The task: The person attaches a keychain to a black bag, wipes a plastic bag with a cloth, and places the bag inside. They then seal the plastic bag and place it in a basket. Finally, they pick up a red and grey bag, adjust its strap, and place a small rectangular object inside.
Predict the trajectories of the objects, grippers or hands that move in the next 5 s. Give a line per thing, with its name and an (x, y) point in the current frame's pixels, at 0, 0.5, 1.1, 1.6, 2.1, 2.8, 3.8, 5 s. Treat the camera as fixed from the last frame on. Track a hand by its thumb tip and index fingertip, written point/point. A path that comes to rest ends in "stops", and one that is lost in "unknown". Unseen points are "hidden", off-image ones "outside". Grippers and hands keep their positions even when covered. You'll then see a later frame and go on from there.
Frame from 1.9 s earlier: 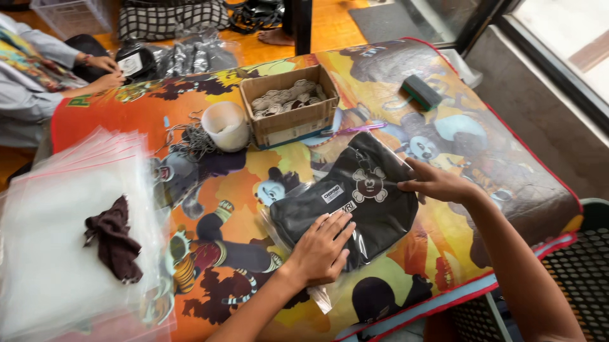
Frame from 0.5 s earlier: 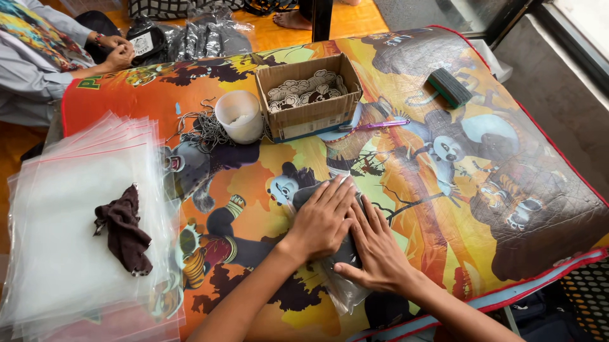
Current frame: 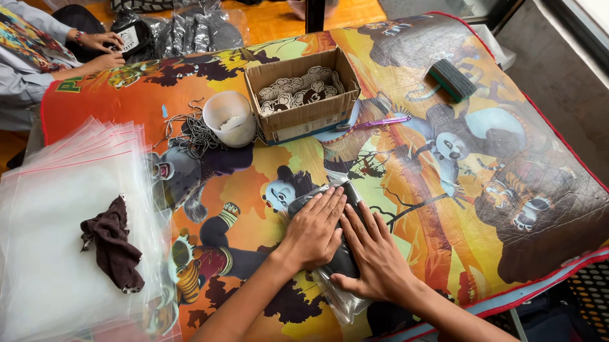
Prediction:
black bag in clear plastic wrapper: (335, 245) (341, 241) (352, 260) (351, 254) (351, 252) (355, 255) (354, 242) outside
left hand: (341, 231)/(347, 195) (336, 236)/(346, 197) (339, 279)/(342, 251) (339, 279)/(343, 251) (341, 279)/(345, 251) (342, 280)/(347, 252) (330, 257)/(312, 245) unknown
right hand: (327, 278)/(340, 215) (333, 287)/(343, 236) (304, 223)/(311, 205) (290, 205)/(297, 197) (293, 210)/(302, 203) (289, 223)/(308, 212) (369, 265)/(363, 225) outside

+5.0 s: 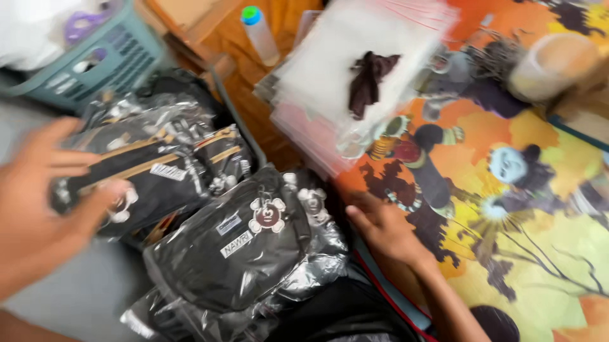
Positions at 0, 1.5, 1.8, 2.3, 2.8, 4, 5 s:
red and grey shoulder bag: hidden outside outside outside outside hidden (564, 249)
left hand: (126, 187)/(76, 121) outside outside outside outside outside (435, 201)/(442, 203)
right hand: (350, 210)/(349, 196) outside outside outside outside unknown

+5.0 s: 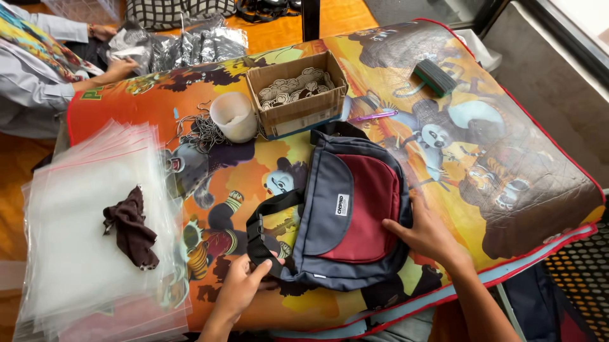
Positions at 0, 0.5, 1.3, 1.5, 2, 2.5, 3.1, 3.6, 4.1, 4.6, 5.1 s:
red and grey shoulder bag: (350, 209) (359, 195) (366, 194) (392, 207) (338, 187) (351, 188) (355, 186) (359, 187) (363, 189) stops
left hand: (269, 261)/(277, 254) (343, 280)/(332, 279) (317, 281)/(302, 274) (256, 279)/(242, 284) (214, 263)/(218, 252) (241, 216)/(251, 200) (277, 186)/(276, 195) (344, 223)/(338, 233) (335, 209)/(320, 223) (368, 218)/(354, 234) (374, 217)/(356, 230)
right hand: (384, 222)/(404, 196) (351, 209)/(361, 192) (453, 271)/(441, 253) (474, 217)/(466, 199) (418, 188)/(402, 178) (424, 220)/(410, 197) (453, 219)/(458, 206) (572, 193)/(520, 181) (437, 226)/(444, 201) (457, 208)/(460, 196) (436, 217)/(446, 186)

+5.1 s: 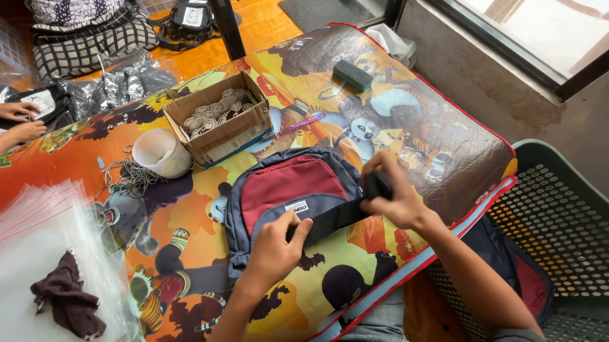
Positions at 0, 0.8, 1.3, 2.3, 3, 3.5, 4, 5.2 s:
red and grey shoulder bag: (293, 201) (295, 209) (300, 208) (315, 199) (323, 203) (316, 209) (295, 212) (295, 211)
left hand: (310, 221)/(297, 238) (314, 231)/(300, 252) (295, 264)/(296, 245) (301, 243)/(292, 241) (272, 265)/(279, 247) (256, 254)/(269, 247) (240, 218)/(240, 228) (339, 259)/(330, 231)
right hand: (365, 206)/(367, 176) (352, 210)/(350, 185) (350, 217)/(333, 197) (332, 229)/(325, 218) (343, 239)/(331, 221) (342, 259)/(331, 243) (313, 248)/(289, 208) (310, 227)/(308, 199)

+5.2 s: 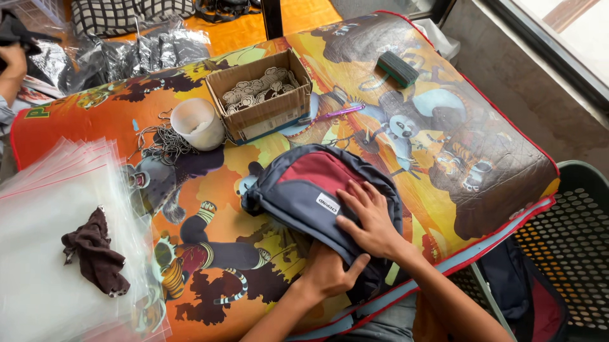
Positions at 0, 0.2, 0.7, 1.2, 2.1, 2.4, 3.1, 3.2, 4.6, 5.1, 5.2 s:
red and grey shoulder bag: (325, 201) (329, 201) (330, 206) (328, 212) (316, 215) (311, 212) (318, 215) stops
purple toothbrush: (335, 114) (335, 114) (335, 114) (335, 114) (340, 116) (323, 173) (332, 287) (325, 266) (282, 190) (292, 199) (293, 197)
left hand: (369, 256)/(360, 226) (355, 252)/(348, 220) (320, 244)/(303, 235) (293, 235)/(282, 237) (277, 195)/(260, 188) (280, 196)/(290, 188) (286, 205)/(293, 186) (286, 206)/(294, 187) (275, 201)/(271, 209) (266, 203)/(261, 217) (264, 202)/(261, 217)
right hand: (338, 219)/(338, 191) (339, 235)/(335, 195) (325, 256)/(325, 225) (307, 244)/(310, 202) (343, 137)/(345, 131) (342, 178)/(338, 176) (346, 278)/(343, 281) (350, 258)/(343, 259) (295, 196)/(291, 191) (307, 201)/(306, 205) (310, 202)/(308, 204)

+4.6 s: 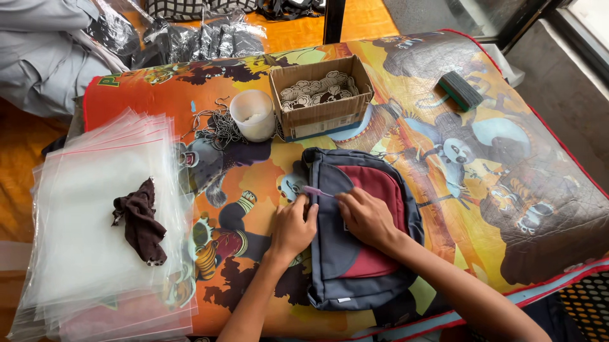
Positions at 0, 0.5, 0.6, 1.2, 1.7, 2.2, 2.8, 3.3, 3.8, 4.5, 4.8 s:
red and grey shoulder bag: (362, 226) (363, 227) (363, 227) (364, 226) (364, 225) (365, 226) (368, 227) (365, 229) (364, 230) (357, 238) (360, 231)
purple toothbrush: (328, 195) (337, 203) (338, 201) (340, 238) (339, 223) (340, 239) (348, 216) (357, 165) (352, 171) (372, 198) (380, 194)
left hand: (318, 204)/(312, 211) (309, 204)/(302, 217) (308, 204)/(302, 218) (308, 204)/(301, 217) (313, 220)/(307, 232) (307, 227)/(302, 239) (312, 229)/(304, 238) (310, 199)/(306, 211) (314, 204)/(306, 203) (347, 230)/(336, 238) (292, 223)/(277, 237)
right hand: (341, 203)/(338, 197) (353, 211)/(351, 214) (356, 212)/(354, 215) (353, 237)/(364, 240) (356, 225)/(361, 230) (355, 238)/(365, 242) (359, 219)/(361, 220) (369, 177)/(373, 178) (361, 181)/(364, 178) (364, 216)/(383, 208) (371, 213)/(389, 209)

